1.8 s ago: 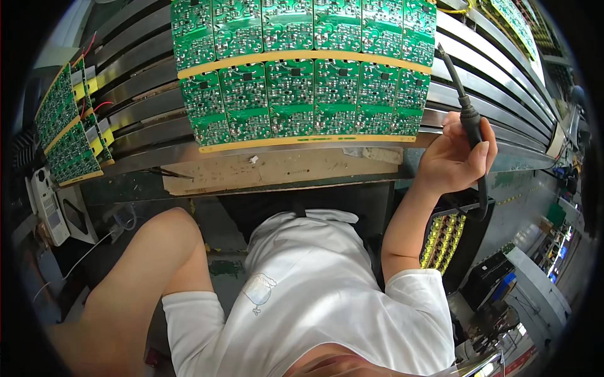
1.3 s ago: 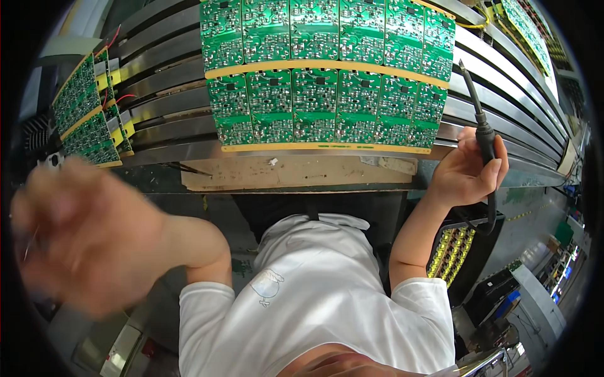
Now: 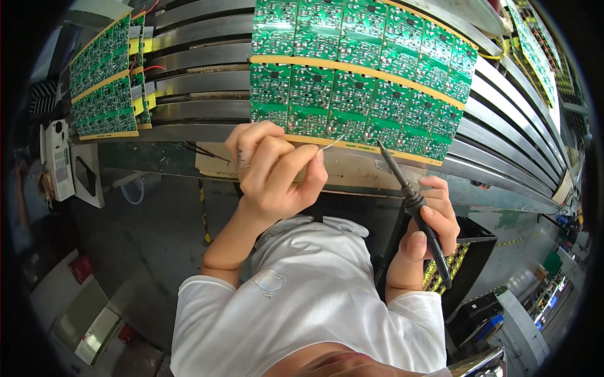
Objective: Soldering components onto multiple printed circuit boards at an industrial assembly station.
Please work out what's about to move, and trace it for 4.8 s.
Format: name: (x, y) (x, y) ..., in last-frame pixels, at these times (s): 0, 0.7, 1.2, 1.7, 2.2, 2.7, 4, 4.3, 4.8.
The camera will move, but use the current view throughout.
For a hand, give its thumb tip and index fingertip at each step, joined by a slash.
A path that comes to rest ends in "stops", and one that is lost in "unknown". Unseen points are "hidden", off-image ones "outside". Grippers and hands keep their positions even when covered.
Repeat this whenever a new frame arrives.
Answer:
black soldering iron: (414, 204) (402, 196) (388, 211) (425, 207) (432, 191) (447, 176) (418, 170) (410, 172) (401, 174)
thin solder wire: (322, 149) (340, 150) (335, 148) (332, 150) (357, 138) (342, 124) (334, 113) (331, 127) (340, 126)
green circuit board panel: (376, 74) (386, 83) (386, 83) (386, 83) (393, 84) (399, 85) (403, 86) (410, 88) (410, 88)
left hand: (311, 152)/(316, 152) (327, 154)/(334, 154) (323, 152)/(329, 154) (312, 163)/(316, 161) (342, 142)/(351, 142) (329, 131)/(337, 129) (320, 119)/(326, 116) (319, 129)/(324, 127) (326, 130)/(332, 129)
right hand: (414, 230)/(416, 212) (402, 222)/(403, 205) (376, 238)/(386, 217) (418, 236)/(425, 215) (436, 226)/(437, 196) (453, 208)/(450, 181) (426, 206)/(424, 175) (420, 205)/(416, 178) (401, 201)/(402, 183)

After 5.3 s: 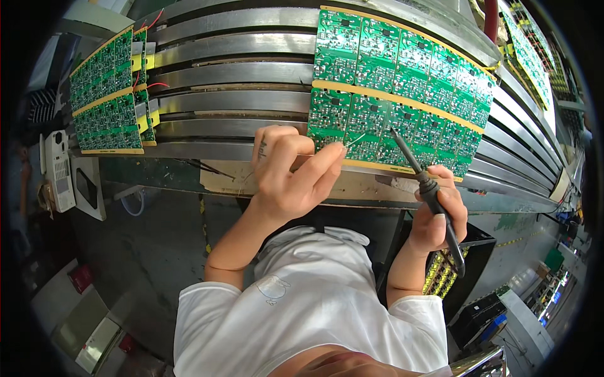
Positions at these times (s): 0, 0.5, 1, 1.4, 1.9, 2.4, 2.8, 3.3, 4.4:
black soldering iron: (428, 188) (423, 195) (390, 201) (385, 206) (400, 204) (412, 187) (495, 180) (376, 188) (360, 205)
thin solder wire: (345, 146) (339, 169) (316, 168) (320, 167) (315, 151) (330, 127) (323, 126) (319, 130) (302, 126)
left hand: (330, 154)/(335, 152) (328, 170)/(333, 170) (308, 172)/(309, 172) (309, 169)/(312, 168) (305, 160)/(309, 157) (311, 138)/(318, 134) (307, 137)/(314, 135) (305, 137)/(313, 135) (293, 131)/(294, 129)
right hand: (430, 218)/(429, 196) (432, 224)/(428, 201) (402, 226)/(396, 212) (389, 230)/(388, 215) (397, 231)/(399, 213) (420, 216)/(417, 195) (490, 221)/(495, 194) (367, 217)/(376, 195) (348, 234)/(357, 213)

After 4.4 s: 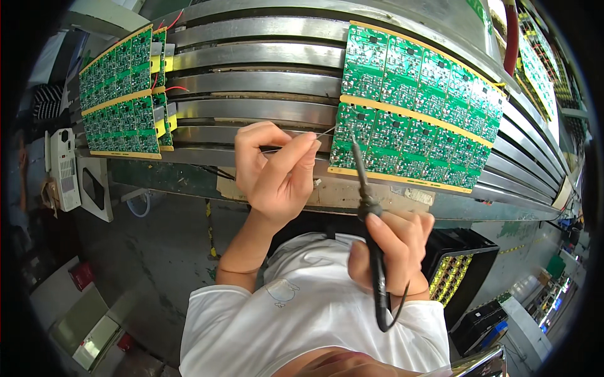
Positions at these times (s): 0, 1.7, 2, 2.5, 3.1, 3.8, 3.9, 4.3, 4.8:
black soldering iron: (370, 211) (495, 167) (506, 170) (544, 219) (563, 115) (533, 167) (533, 167) (532, 167) (479, 160)
green circuit board panel: (430, 120) (429, 125) (441, 133) (525, 169) (544, 63) (548, 78) stops
green circuit board panel: (117, 101) (117, 101) (117, 101) (117, 101) (117, 101) (126, 105) (127, 103) (132, 103) (301, 98)
left hand: (309, 139)/(311, 138) (341, 167)/(340, 164) (353, 188)/(356, 189) (338, 149)/(343, 147) (324, 131)/(330, 128) (94, 124)/(94, 123) (92, 121)/(93, 120) (95, 121)/(96, 119) (206, 131)/(204, 128)
right hand: (358, 238)/(367, 218) (399, 185)/(468, 164) (413, 187)/(478, 172) (511, 202)/(534, 213) (544, 98)/(564, 101) (499, 160)/(516, 165) (500, 165)/(515, 170) (504, 166)/(516, 171) (436, 180)/(460, 179)

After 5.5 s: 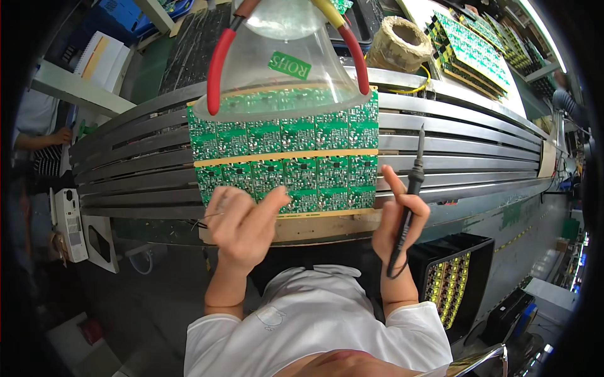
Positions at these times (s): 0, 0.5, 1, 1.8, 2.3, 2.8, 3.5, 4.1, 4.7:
black soldering iron: (415, 179) (426, 212) (418, 223) (415, 235) (391, 239) (391, 229) (394, 218) (391, 225) (381, 227)
thin solder wire: (286, 195) (348, 185) (346, 191) (331, 213) (312, 221) (318, 204) (321, 186) (324, 193) (329, 189)
left hand: (272, 196)/(280, 191) (334, 189)/(341, 189) (335, 193)/(338, 196) (324, 216)/(324, 216) (306, 220)/(303, 223) (310, 207)/(309, 209) (312, 192)/(311, 191) (313, 195)/(312, 196) (317, 194)/(319, 193)
right hand: (380, 205)/(397, 199) (427, 229)/(431, 211) (418, 243)/(423, 224) (417, 256)/(419, 238) (396, 260)/(398, 243) (395, 252)/(398, 233) (399, 242)/(400, 225) (388, 244)/(391, 229) (378, 245)/(383, 230)

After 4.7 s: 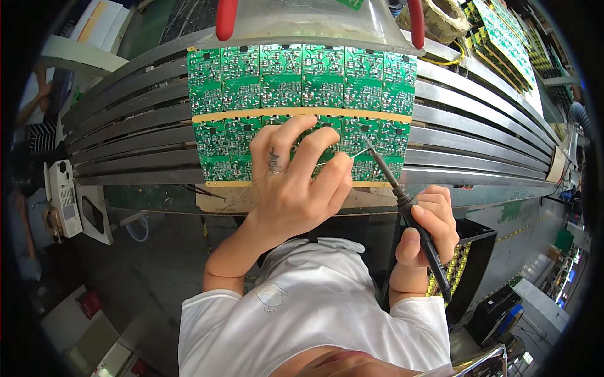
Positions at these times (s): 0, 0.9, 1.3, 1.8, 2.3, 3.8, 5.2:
black soldering iron: (407, 206) (402, 216) (503, 107) (474, 141) (433, 192) (427, 221) (384, 222)
thin solder wire: (352, 157) (341, 178) (288, 166) hidden hidden (340, 184) (327, 182)
green circuit board panel: (302, 111) (302, 111) (302, 111) (304, 111) (364, 114) stops
left hand: (337, 161)/(341, 161) (326, 181)/(331, 180) (281, 171)/(287, 170) (234, 154)/(231, 152) (293, 159)/(292, 156) (330, 187)/(333, 187) (317, 184)/(317, 185)
right hand: (403, 226)/(409, 210) (397, 238)/(401, 224) (492, 80)/(494, 55) (471, 154)/(481, 135) (438, 222)/(438, 199) (433, 248)/(428, 227) (379, 246)/(381, 230)

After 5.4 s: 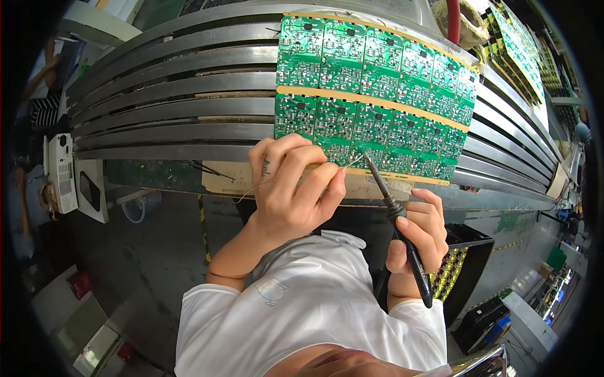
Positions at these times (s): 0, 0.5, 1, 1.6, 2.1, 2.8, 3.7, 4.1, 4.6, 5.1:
black soldering iron: (396, 214) (394, 217) (386, 219) (416, 216) (434, 195) (409, 177) (405, 178) (403, 179) (376, 170) (378, 179)
thin solder wire: (343, 168) (349, 164) (352, 162) (322, 149) (365, 148) (343, 127) (343, 125) (314, 126) (318, 114) (306, 108)
left hand: (335, 169)/(336, 169) (339, 167)/(338, 168) (341, 164)/(343, 165) (311, 160)/(324, 152) (344, 151)/(354, 150) (330, 133)/(332, 133) (330, 135)/(333, 131) (306, 134)/(307, 131) (307, 122)/(310, 118) (298, 125)/(300, 120)
right hand: (389, 237)/(393, 221) (386, 238)/(392, 223) (376, 238)/(381, 225) (402, 240)/(409, 225) (436, 226)/(436, 206) (412, 205)/(413, 185) (410, 208)/(411, 188) (416, 213)/(410, 183) (374, 198)/(378, 177) (383, 210)/(384, 185)

